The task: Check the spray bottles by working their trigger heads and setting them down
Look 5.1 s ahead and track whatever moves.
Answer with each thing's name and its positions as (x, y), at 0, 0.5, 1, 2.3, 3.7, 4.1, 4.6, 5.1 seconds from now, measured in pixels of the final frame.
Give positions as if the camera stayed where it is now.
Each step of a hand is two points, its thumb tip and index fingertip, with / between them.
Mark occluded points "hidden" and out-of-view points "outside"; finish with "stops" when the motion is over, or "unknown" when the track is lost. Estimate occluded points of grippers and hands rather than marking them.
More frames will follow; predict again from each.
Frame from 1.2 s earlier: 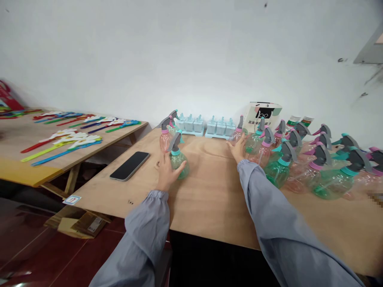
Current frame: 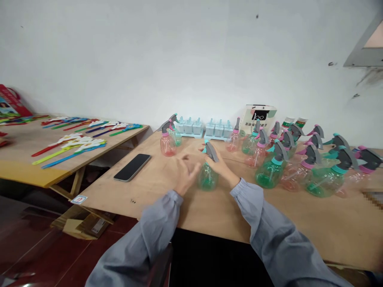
green spray bottle with grey trigger head: (208, 169) (211, 172) (210, 175) hidden (208, 179) (225, 158) (230, 153) (235, 147)
pink spray bottle with grey trigger head: (168, 141) (167, 140) (179, 161) stops
left hand: (197, 161)/(187, 154) (173, 138)/(168, 136) (183, 158)/(179, 156) stops
right hand: (201, 157)/(200, 145) (211, 151)/(204, 145) (214, 151)/(210, 147) unknown

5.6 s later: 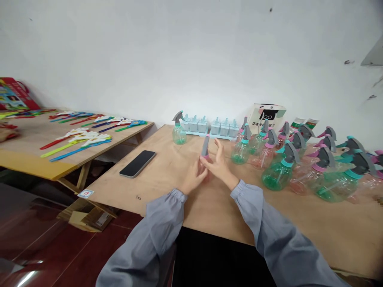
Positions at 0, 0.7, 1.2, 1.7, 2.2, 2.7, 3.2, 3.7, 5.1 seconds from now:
pink spray bottle with grey trigger head: (205, 160) (222, 165) (221, 168) (220, 175) (218, 176) (217, 176) (218, 178) (220, 174) (249, 167)
green spray bottle with grey trigger head: (179, 131) (186, 138) (190, 142) (196, 159) stops
right hand: (203, 158)/(215, 138) (218, 155)/(215, 146) (217, 153)/(212, 151) (218, 156)/(209, 151) (218, 158)/(215, 155) (219, 158)/(215, 155) (220, 158)/(217, 158) (222, 156)/(220, 156) (243, 158)/(244, 154)

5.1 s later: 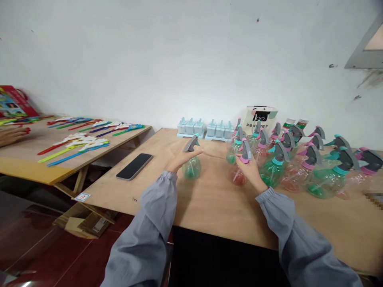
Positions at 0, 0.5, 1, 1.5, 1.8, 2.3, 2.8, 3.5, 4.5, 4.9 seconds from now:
green spray bottle with grey trigger head: (191, 161) (195, 163) (196, 171) (197, 176) (195, 180) (194, 181) (193, 180) (198, 176) (201, 177) (175, 154)
left hand: (203, 150)/(198, 145) (195, 150)/(200, 144) (191, 156)/(193, 151) (194, 162)/(198, 152) (193, 154)/(192, 155) (192, 155)/(194, 156) (191, 154)/(194, 153) (190, 154)/(191, 151) (197, 169)/(200, 162) (185, 163)/(174, 149)
right hand: (236, 157)/(238, 154) (236, 157)/(238, 154) (236, 157)/(239, 156) (236, 157)/(239, 157) (237, 157)/(239, 156) (236, 157)/(240, 154) (231, 160)/(253, 144) (199, 210)/(211, 174) (214, 194)/(208, 177) (205, 192)/(205, 172)

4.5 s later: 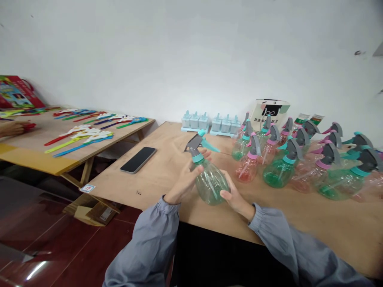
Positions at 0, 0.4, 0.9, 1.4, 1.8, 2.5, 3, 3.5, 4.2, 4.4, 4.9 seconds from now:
green spray bottle with grey trigger head: (242, 144) (242, 144) (242, 144) (242, 144) (242, 144) (242, 144) (244, 142) (238, 151) (238, 158) stops
pink spray bottle with grey trigger head: (248, 163) (248, 163) (248, 163) (248, 163) (248, 163) (239, 161) (219, 168) (214, 167) (207, 177) stops
green spray bottle with grey trigger head: (208, 175) (180, 149) (173, 137) (177, 129) (180, 126) stops
left hand: (204, 165)/(206, 158) (190, 159)/(179, 143) (179, 144)/(168, 135) (182, 137)/(173, 132) (184, 130)/(172, 127) (249, 167)/(238, 144) (230, 161)/(229, 155) (216, 152)/(215, 144) (206, 149)/(209, 147) stops
right hand: (220, 192)/(214, 173) (211, 189)/(211, 168) (240, 178)/(234, 177) (241, 178)/(236, 176) (246, 179)/(240, 177) (249, 172)/(250, 164) (236, 148)/(250, 140) (232, 154)/(244, 145) (231, 163)/(243, 152) stops

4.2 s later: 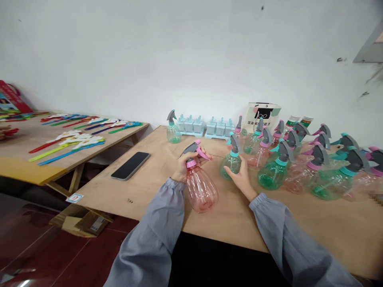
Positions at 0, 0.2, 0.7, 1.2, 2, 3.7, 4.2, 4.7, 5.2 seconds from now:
green spray bottle with grey trigger head: (232, 161) (231, 161) (231, 161) (231, 161) (231, 161) (230, 162) (224, 168) (210, 173) (202, 173)
pink spray bottle with grey trigger head: (200, 182) (201, 181) (201, 180) (203, 177) (203, 175) (162, 137) (165, 138) stops
left hand: (198, 154)/(202, 152) (198, 152)/(201, 151) (199, 154)/(199, 152) (197, 148)/(198, 150) (195, 146)/(198, 149) (167, 142)/(157, 134) (194, 155)/(194, 164) (217, 162)/(213, 146) (211, 158)/(207, 147)
right hand: (225, 166)/(236, 155) (225, 166)/(236, 155) (225, 167)/(236, 155) (225, 167)/(236, 155) (225, 167)/(236, 155) (223, 167)/(234, 155) (217, 173)/(228, 160) (216, 173)/(221, 162) (228, 138)/(243, 132)

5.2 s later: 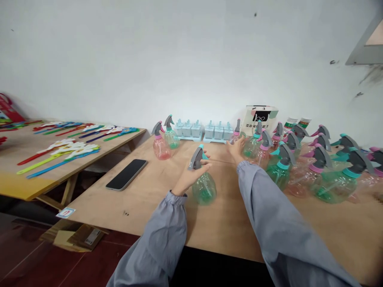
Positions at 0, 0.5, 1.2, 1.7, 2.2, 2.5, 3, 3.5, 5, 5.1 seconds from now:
pink spray bottle with grey trigger head: (236, 137) (239, 160) (237, 173) (237, 172) (237, 173) (236, 173) (237, 176) (238, 176) (215, 179) (215, 180)
green spray bottle with grey trigger head: (202, 180) (204, 184) (204, 184) (205, 186) (204, 188) (205, 187) (161, 166) (144, 165) (151, 158) (151, 158)
left hand: (211, 164)/(206, 152) (203, 160)/(206, 156) (196, 163)/(198, 157) (196, 166)/(198, 163) (197, 167)/(200, 163) (196, 166)/(198, 162) (163, 152)/(159, 151) (149, 156)/(145, 155) (208, 157)/(207, 151) (204, 155)/(205, 149)
right hand: (227, 141)/(242, 135) (228, 168)/(240, 156) (228, 182)/(239, 166) stops

